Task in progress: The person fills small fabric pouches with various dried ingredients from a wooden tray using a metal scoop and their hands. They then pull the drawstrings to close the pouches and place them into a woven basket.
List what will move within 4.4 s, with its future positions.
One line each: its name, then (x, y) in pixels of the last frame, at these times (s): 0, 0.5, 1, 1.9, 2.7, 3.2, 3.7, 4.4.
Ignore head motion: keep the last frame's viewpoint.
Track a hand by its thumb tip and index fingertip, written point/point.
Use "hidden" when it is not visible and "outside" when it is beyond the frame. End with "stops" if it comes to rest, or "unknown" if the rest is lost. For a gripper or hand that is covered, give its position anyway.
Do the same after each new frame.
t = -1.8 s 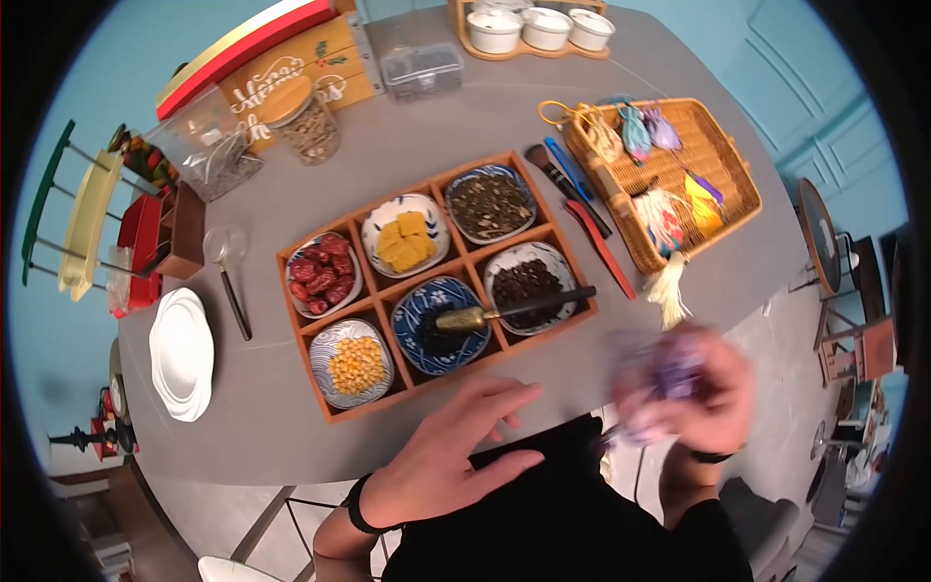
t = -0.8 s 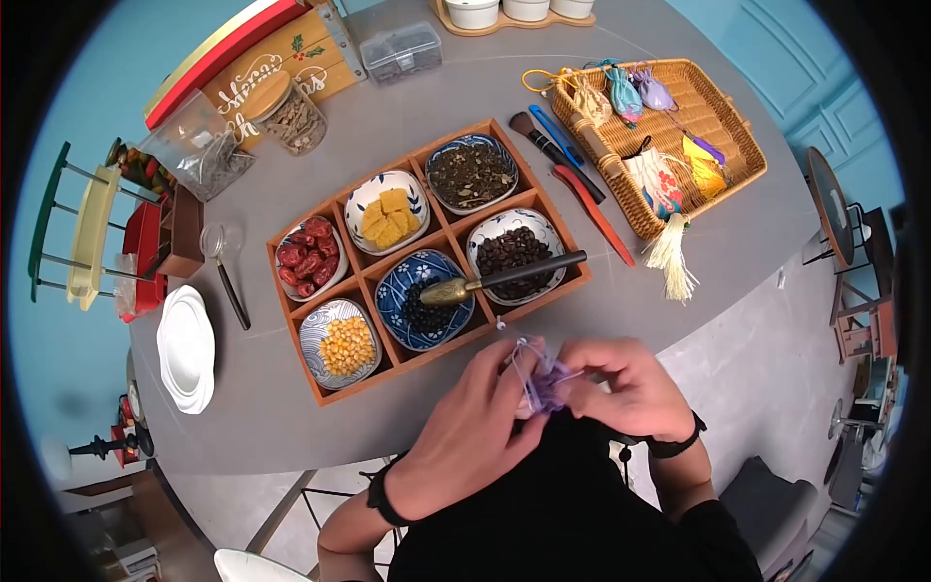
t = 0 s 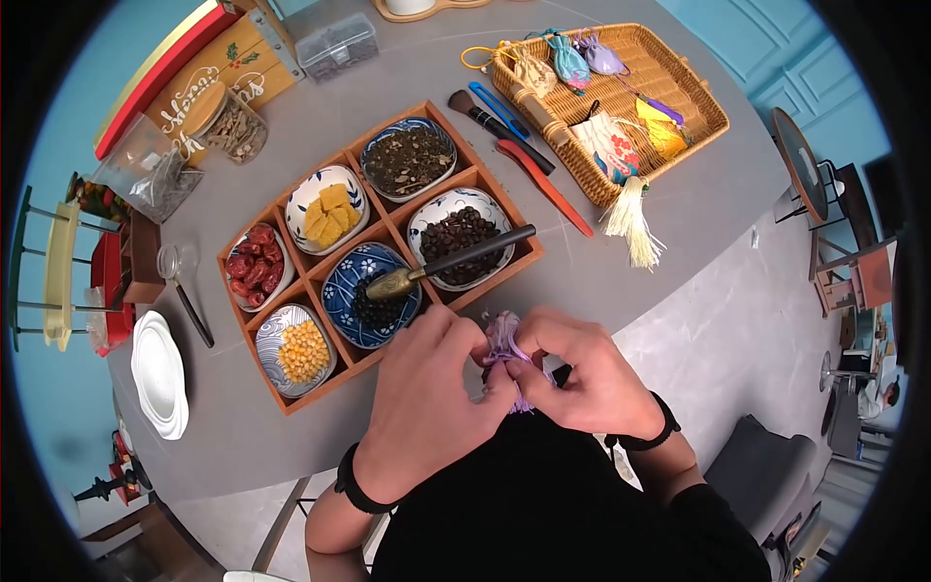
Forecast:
pink floral pouch with purple top and tassel: (505, 346) (520, 327) (505, 342) (502, 333) (470, 380) (383, 334) (398, 290) (315, 331)
brass scoop with black handle: (442, 263) (442, 263) (442, 263) (442, 263) (442, 263) hidden hidden (428, 276)
left hand: (497, 368)/(476, 362) (490, 350)/(467, 359) (476, 350)/(459, 355) (492, 343)/(482, 347) (513, 407)/(464, 307) (428, 376)/(391, 294) (420, 347)/(398, 265) (341, 364)/(302, 295)
right hand: (522, 365)/(528, 361) (542, 340)/(554, 336) (544, 352)/(548, 342) (521, 369)/(523, 329) (515, 400)/(502, 363) (419, 360)/(403, 319) (446, 295)/(433, 276) (501, 258)/(493, 229)

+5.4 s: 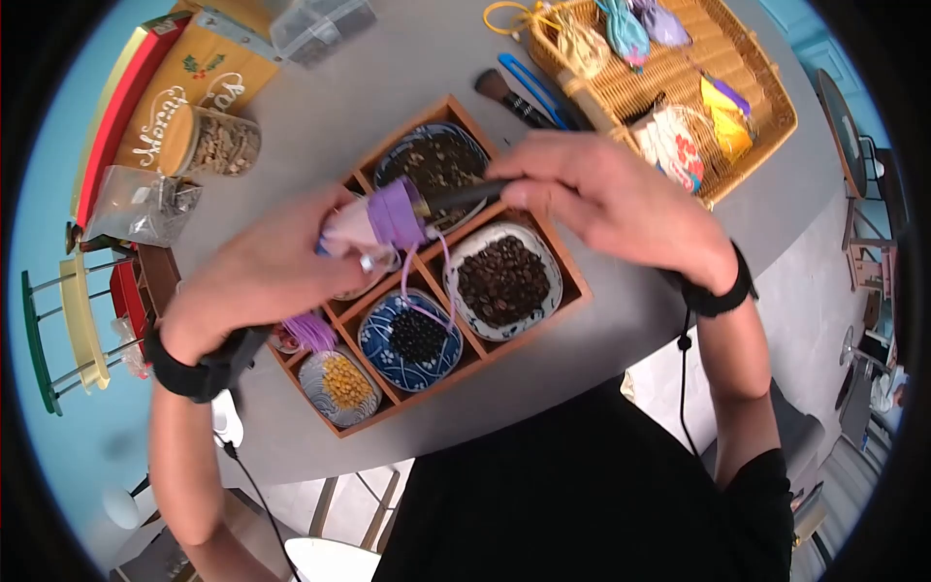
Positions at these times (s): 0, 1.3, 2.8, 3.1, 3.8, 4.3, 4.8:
pink floral pouch with purple top and tassel: (375, 223) (377, 174) (364, 192) (362, 195) (367, 194) (363, 201) (379, 195)
brass scoop with black handle: (458, 196) (464, 154) (502, 172) (505, 153) (456, 166) (443, 175) (481, 171)
left hand: (367, 274)/(365, 224) (342, 215)/(343, 176) (345, 241)/(350, 193) (349, 242)/(346, 200) (349, 236)/(354, 196) (350, 266)/(362, 203) (346, 239)/(362, 204)
right hand: (519, 193)/(500, 175) (532, 163)/(524, 156) (553, 167)/(540, 141) (567, 151)/(555, 130) (522, 157)/(508, 147) (508, 172)/(499, 164) (559, 180)/(542, 161)

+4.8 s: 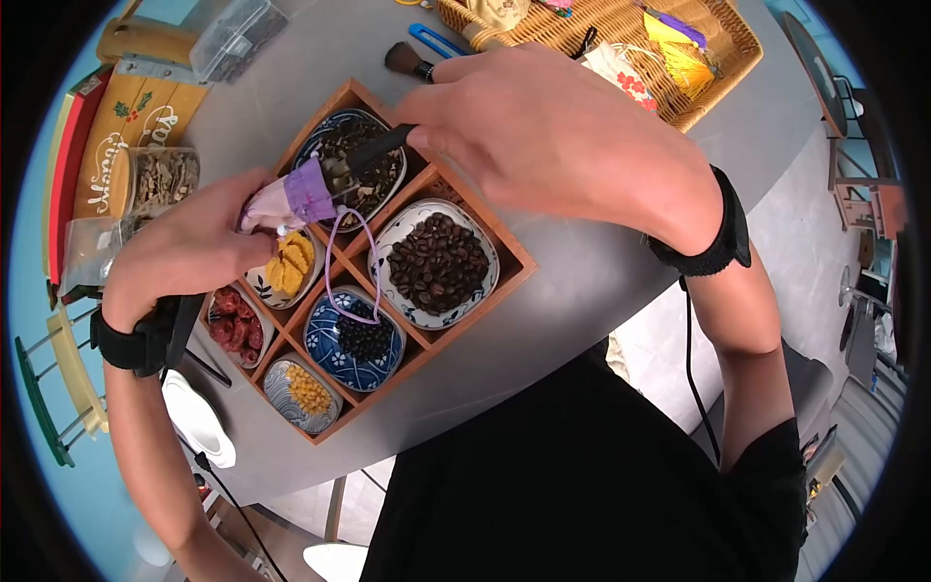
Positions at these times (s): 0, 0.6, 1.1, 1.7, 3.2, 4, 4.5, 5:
pink floral pouch with purple top and tassel: (288, 199) (280, 198) (281, 203) (269, 206) (272, 200) (274, 202) (278, 200) (282, 214)
brass scoop with black handle: (371, 153) (372, 150) (355, 163) (410, 121) (347, 159) (357, 170) (368, 170) (333, 190)
left hand: (260, 252)/(276, 212) (259, 251)/(270, 209) (257, 255)/(272, 216) (250, 258)/(262, 220) (256, 251)/(271, 210) (256, 248)/(269, 212) (256, 247)/(275, 204) (280, 269)/(279, 200)
right hand: (459, 143)/(438, 126) (432, 139)/(420, 122) (444, 159)/(424, 143) (489, 112)/(473, 95) (429, 140)/(425, 129) (446, 154)/(414, 134) (457, 167)/(420, 138) (373, 181)/(379, 186)

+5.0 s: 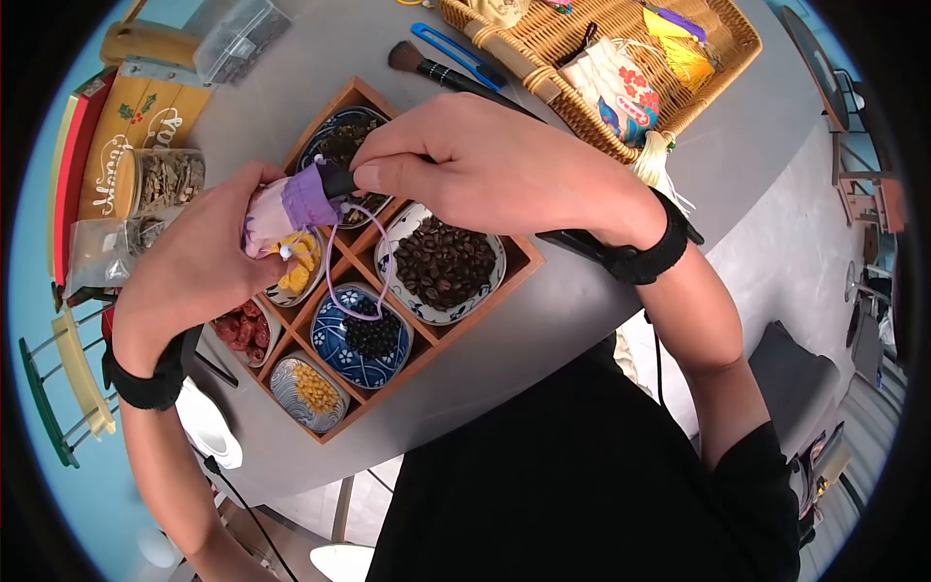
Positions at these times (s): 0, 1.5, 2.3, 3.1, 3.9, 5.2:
brass scoop with black handle: (339, 183) (391, 165) (414, 165) (355, 192) (357, 185) (396, 161)
left hand: (287, 264)/(286, 197) (255, 257)/(260, 203) (254, 261)/(264, 214) (266, 260)/(272, 201) (264, 261)/(269, 205) (265, 250)/(264, 200)
right hand: (379, 174)/(385, 180) (483, 172)/(463, 150) (512, 168)/(501, 150) (431, 185)/(446, 190) (440, 196)/(436, 179) (474, 170)/(464, 143)

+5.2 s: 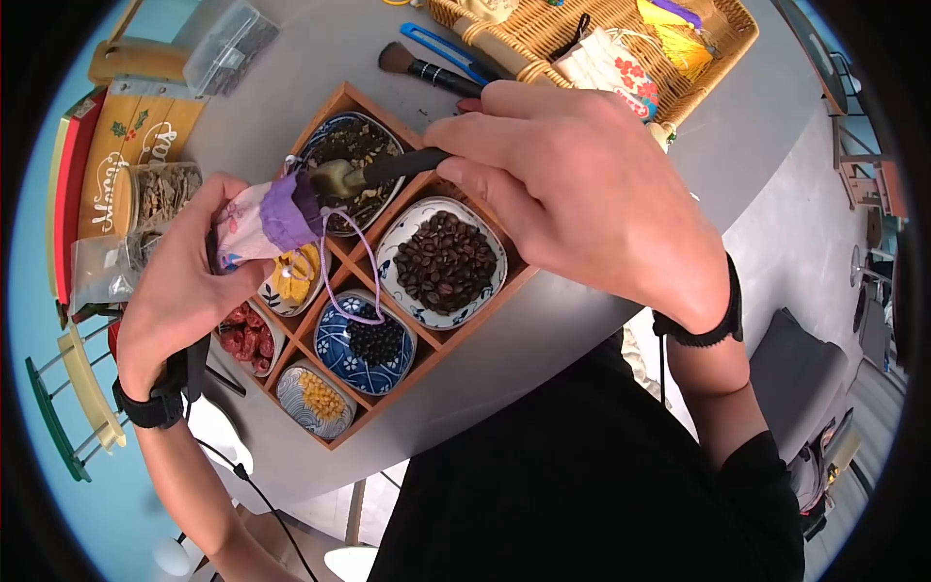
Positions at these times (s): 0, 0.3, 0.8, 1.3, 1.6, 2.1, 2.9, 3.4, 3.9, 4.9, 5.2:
pink floral pouch with purple top and tassel: (266, 220) (265, 226) (274, 226) (280, 220) (267, 221) (273, 221) (263, 230) (275, 223) (280, 233) (99, 351) (87, 379)
brass scoop with black handle: (386, 169) (397, 161) (348, 202) (348, 206) (363, 183) (369, 175) (380, 185) (373, 179) (368, 201) (411, 317) (416, 308)
left hand: (263, 263)/(258, 213) (257, 267)/(258, 220) (271, 268)/(283, 208) (280, 260)/(279, 210) (265, 257)/(264, 212) (267, 257)/(266, 214) (263, 269)/(262, 223) (272, 266)/(266, 218) (274, 273)/(271, 228) (123, 404)/(94, 321) (100, 452)/(87, 334)
right hand: (466, 174)/(455, 146) (490, 168)/(473, 138) (434, 201)/(415, 176) (411, 206)/(393, 188) (453, 173)/(431, 145) (440, 179)/(415, 154) (458, 185)/(436, 149) (448, 182)/(427, 154) (450, 204)/(429, 175) (460, 317)/(440, 298) (460, 314)/(443, 291)

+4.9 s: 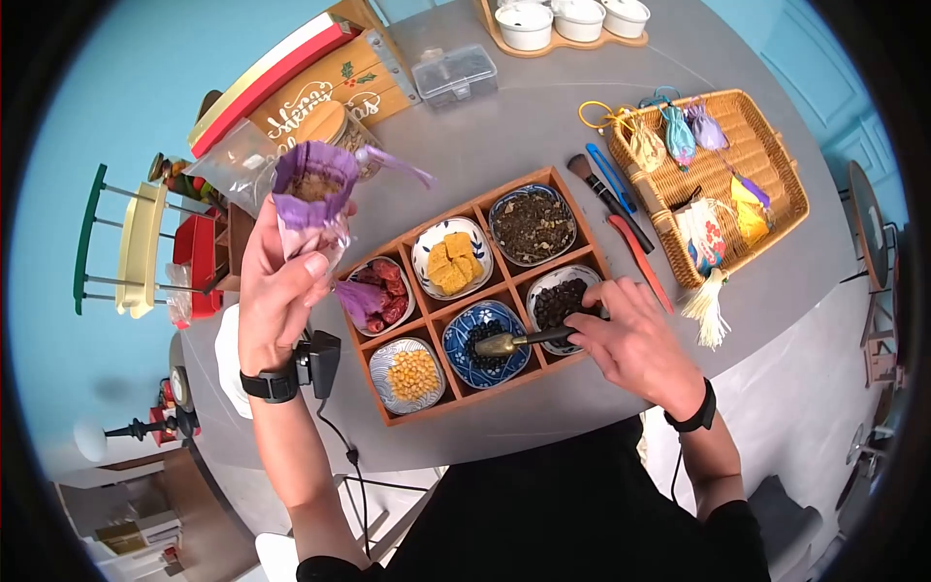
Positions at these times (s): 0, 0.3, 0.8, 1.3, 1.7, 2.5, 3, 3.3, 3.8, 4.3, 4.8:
pink floral pouch with purple top and tassel: (313, 204) (291, 210) (467, 166) (774, 195) (805, 228) (705, 230) stops
small lavender drawstring pouch: (707, 131) (707, 131) (707, 131) (707, 131) (707, 131) (707, 131) (704, 125) (745, 122) (598, 404) (598, 415) (634, 421)
left hand: (322, 255)/(314, 183) (266, 266)/(302, 184) (479, 180)/(447, 138) (588, 248)/(572, 194) (334, 328)/(339, 307) (339, 330)/(342, 339) (360, 347)/(362, 322) (347, 368)/(349, 353) (592, 452)/(599, 396) (594, 432)/(593, 402) (624, 432)/(629, 409)
right hand: (584, 339)/(579, 322) (586, 337)/(583, 318) (541, 253)/(535, 154) (796, 191)/(784, 159) (812, 220)/(806, 206) (724, 211)/(733, 198) (705, 118)/(713, 109) (739, 119)/(747, 120) (579, 429)/(601, 371) (617, 407)/(616, 371) (641, 429)/(638, 407)

